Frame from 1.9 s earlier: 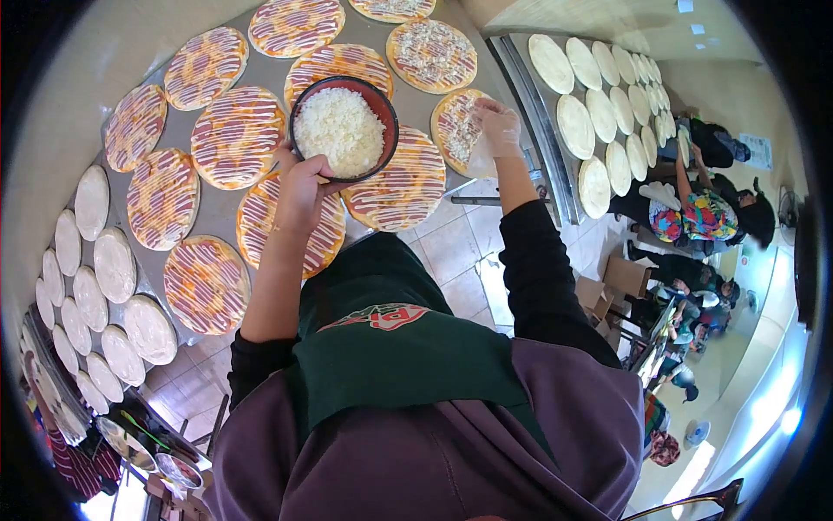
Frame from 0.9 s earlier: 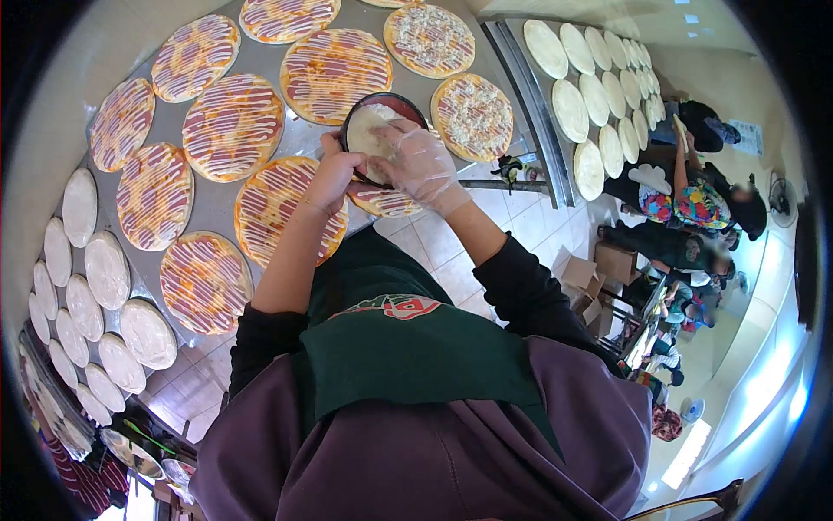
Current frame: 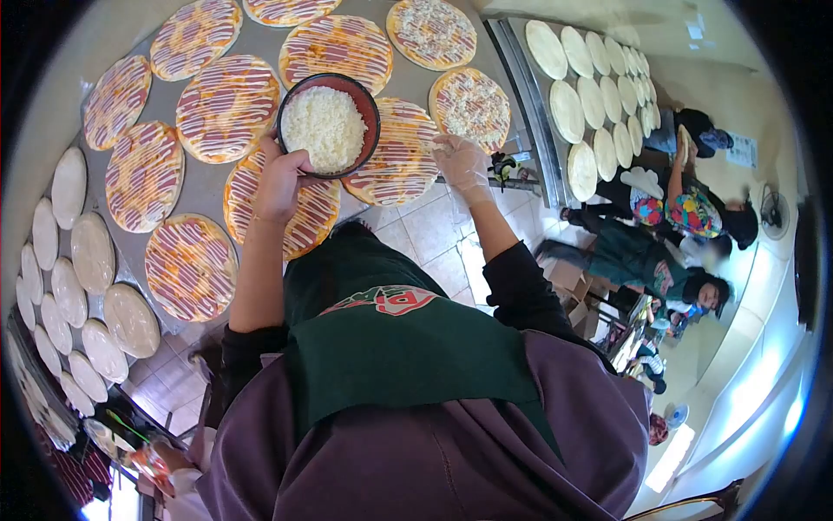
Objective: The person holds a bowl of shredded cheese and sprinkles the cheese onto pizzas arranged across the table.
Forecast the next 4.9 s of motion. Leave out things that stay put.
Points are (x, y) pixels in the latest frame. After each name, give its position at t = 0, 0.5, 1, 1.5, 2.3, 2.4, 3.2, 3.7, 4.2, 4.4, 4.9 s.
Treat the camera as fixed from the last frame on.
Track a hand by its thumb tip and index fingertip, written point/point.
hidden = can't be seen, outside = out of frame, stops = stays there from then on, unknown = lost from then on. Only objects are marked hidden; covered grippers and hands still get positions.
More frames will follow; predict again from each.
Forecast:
red and black bowl of shredded cheese: (328, 126) (283, 157) (263, 190) (268, 201) (283, 206) (278, 204) (271, 181) (273, 169) (289, 168) (301, 166) (314, 163)
left hand: (306, 158)/(289, 129) (270, 201)/(250, 171) (258, 238)/(231, 209) (265, 249)/(238, 225) (282, 251)/(253, 226) (277, 249)/(246, 225) (266, 228)/(245, 207) (269, 215)/(242, 185) (284, 212)/(258, 185) (294, 212)/(267, 182) (307, 203)/(280, 177)
right hand: (435, 151)/(438, 141) (417, 116)/(412, 107) (374, 130)/(360, 126) (389, 191)/(372, 193) (366, 168)/(354, 161) (373, 165)/(361, 155) (387, 159)/(381, 138) (429, 47)/(418, 49) (416, 163)/(409, 148) (400, 154)/(397, 132) (415, 142)/(410, 126)

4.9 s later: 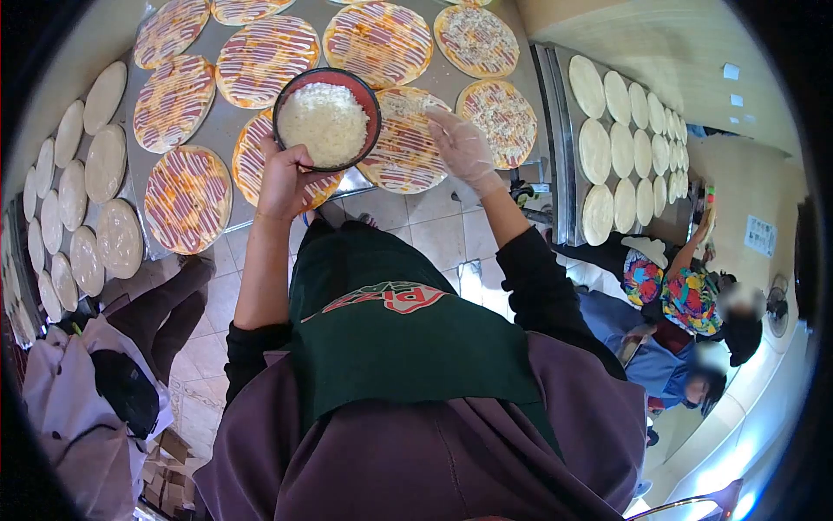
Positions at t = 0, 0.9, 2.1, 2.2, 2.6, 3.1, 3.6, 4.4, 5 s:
red and black bowl of shredded cheese: (327, 120) (384, 127) (334, 220) (345, 233) (376, 241) (395, 227) (399, 223) (413, 220) (414, 220)
left hand: (308, 155)/(292, 126) (370, 154)/(348, 127) (307, 258)/(293, 206) (319, 266)/(307, 219) (354, 261)/(342, 226) (378, 243)/(364, 216) (381, 241)/(360, 210) (393, 234)/(379, 207) (394, 235)/(376, 206)
right hand: (431, 128)/(430, 114) (385, 162)/(384, 141) (414, 121)/(414, 113) (401, 126)/(398, 117) (391, 165)/(384, 153) (416, 179)/(406, 168) (426, 176)/(417, 168) (430, 173)/(427, 161) (449, 161)/(443, 150)

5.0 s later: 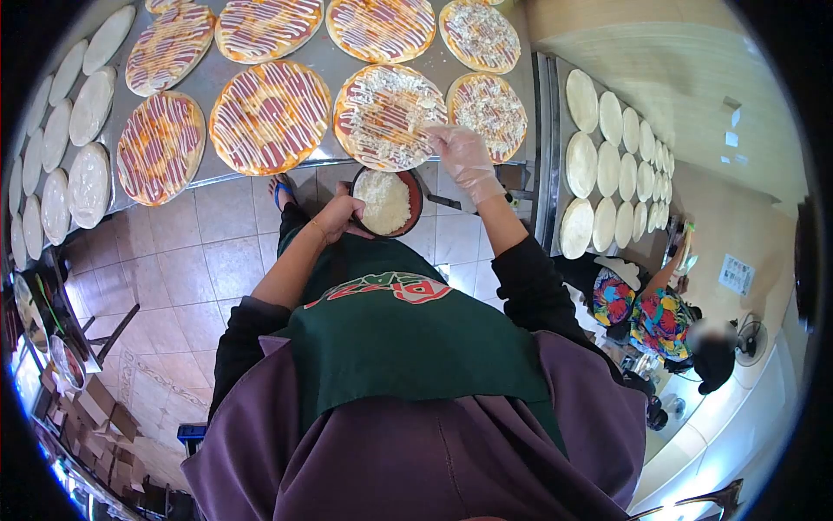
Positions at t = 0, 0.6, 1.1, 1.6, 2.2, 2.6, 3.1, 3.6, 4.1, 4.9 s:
red and black bowl of shredded cheese: (387, 201) (391, 199) (389, 200) (388, 200) (386, 202) (377, 205) (360, 207) (343, 214) (303, 234) (225, 202)
left hand: (363, 212)/(349, 183) (368, 212)/(362, 184) (369, 211)/(359, 183) (369, 211)/(355, 179) (362, 211)/(349, 182) (352, 218)/(346, 188) (336, 222)/(330, 191) (320, 233)/(311, 201) (285, 265)/(285, 231) (196, 248)/(198, 194)
right hand: (432, 141)/(428, 129) (386, 213)/(384, 192) (396, 211)/(394, 200) (400, 199)/(398, 193) (424, 135)/(424, 126) (397, 128)/(396, 124) (412, 112)/(410, 109) (410, 118)/(410, 108) (446, 118)/(443, 111) (317, 130)/(306, 117)

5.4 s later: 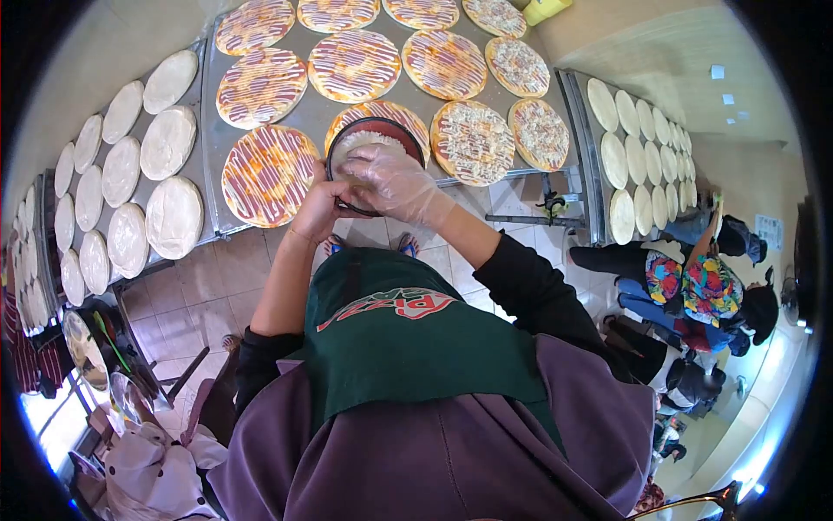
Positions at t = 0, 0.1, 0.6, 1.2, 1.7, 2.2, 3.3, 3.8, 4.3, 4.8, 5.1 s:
red and black bowl of shredded cheese: (375, 165) (372, 160) (381, 123) (420, 70) (391, 68) (369, 87) (372, 92) (369, 96) (374, 95) (387, 81) (396, 70)
left hand: (348, 193)/(340, 160) (348, 187)/(338, 158) (362, 148)/(351, 128) (411, 84)/(395, 77) (378, 89)/(363, 76) (356, 113)/(339, 94) (358, 120)/(344, 97) (354, 125)/(340, 103) (360, 122)/(344, 102) (374, 105)/(357, 92) (387, 89)/(366, 80)
right hand: (357, 191)/(347, 166) (370, 180)/(359, 167) (374, 144)/(370, 127) (465, 56)/(465, 50) (477, 45)/(477, 40) (448, 29)/(444, 27) (429, 52)/(423, 50) (428, 45)/(425, 43) (444, 68)/(430, 66) (462, 77)/(442, 70) (462, 72)/(442, 60)

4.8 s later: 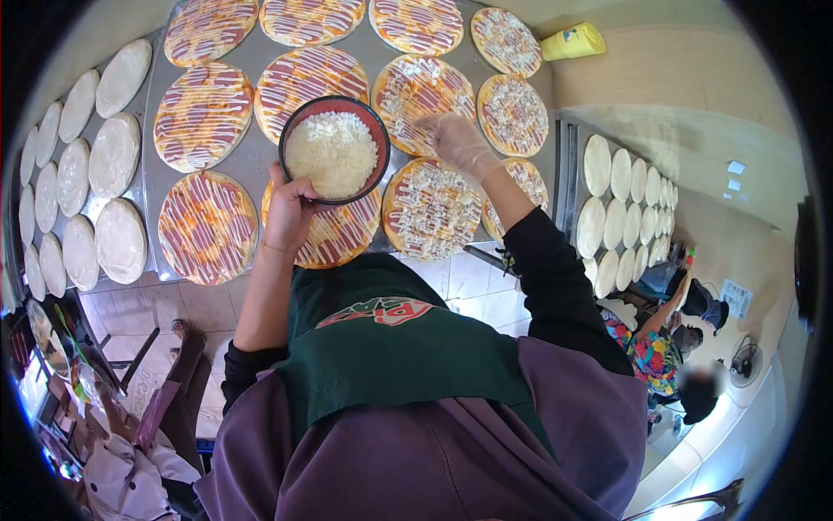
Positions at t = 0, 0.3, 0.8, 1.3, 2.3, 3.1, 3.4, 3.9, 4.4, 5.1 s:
red and black bowl of shredded cheese: (335, 150) (350, 134) (394, 117) (400, 115) (356, 104) (323, 136) (324, 136) (328, 135) (328, 136) (366, 118)
left hand: (312, 187)/(297, 159) (331, 167)/(311, 141) (376, 143)/(355, 117) (389, 142)/(365, 116) (341, 138)/(319, 112) (299, 180)/(283, 143) (299, 182)/(283, 141) (304, 180)/(287, 136) (304, 178)/(286, 139) (347, 152)/(329, 128)
right hand: (437, 138)/(416, 124) (440, 132)/(417, 112) (389, 149)/(382, 112) (395, 147)/(400, 124) (431, 100)/(428, 94) (444, 107)/(441, 102) (455, 104)/(454, 97) (452, 90)/(451, 83) (475, 94)/(473, 84) (465, 72)/(464, 63)

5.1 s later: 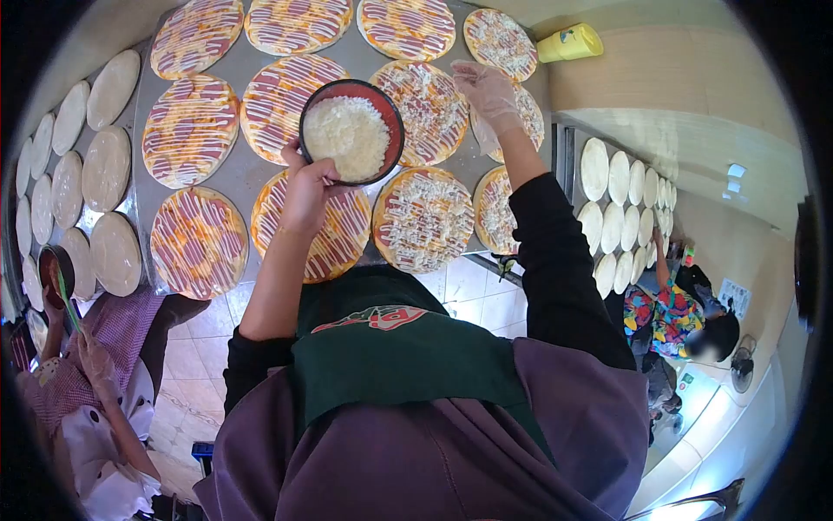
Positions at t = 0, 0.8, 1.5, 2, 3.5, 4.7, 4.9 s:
red and black bowl of shredded cheese: (351, 133) (385, 128) (332, 132) (299, 168) (314, 170) (370, 99) (388, 76)
left hand: (332, 169)/(313, 144) (373, 156)/(348, 126) (310, 170)/(295, 140) (278, 215)/(261, 172) (294, 209)/(278, 176) (354, 122)/(336, 101) (373, 100)/(353, 79)
right hand: (457, 79)/(455, 69) (387, 146)/(387, 132) (451, 91)/(452, 88) (417, 87)/(415, 79) (422, 145)/(413, 133) (365, 123)/(368, 99) (376, 99)/(379, 80)

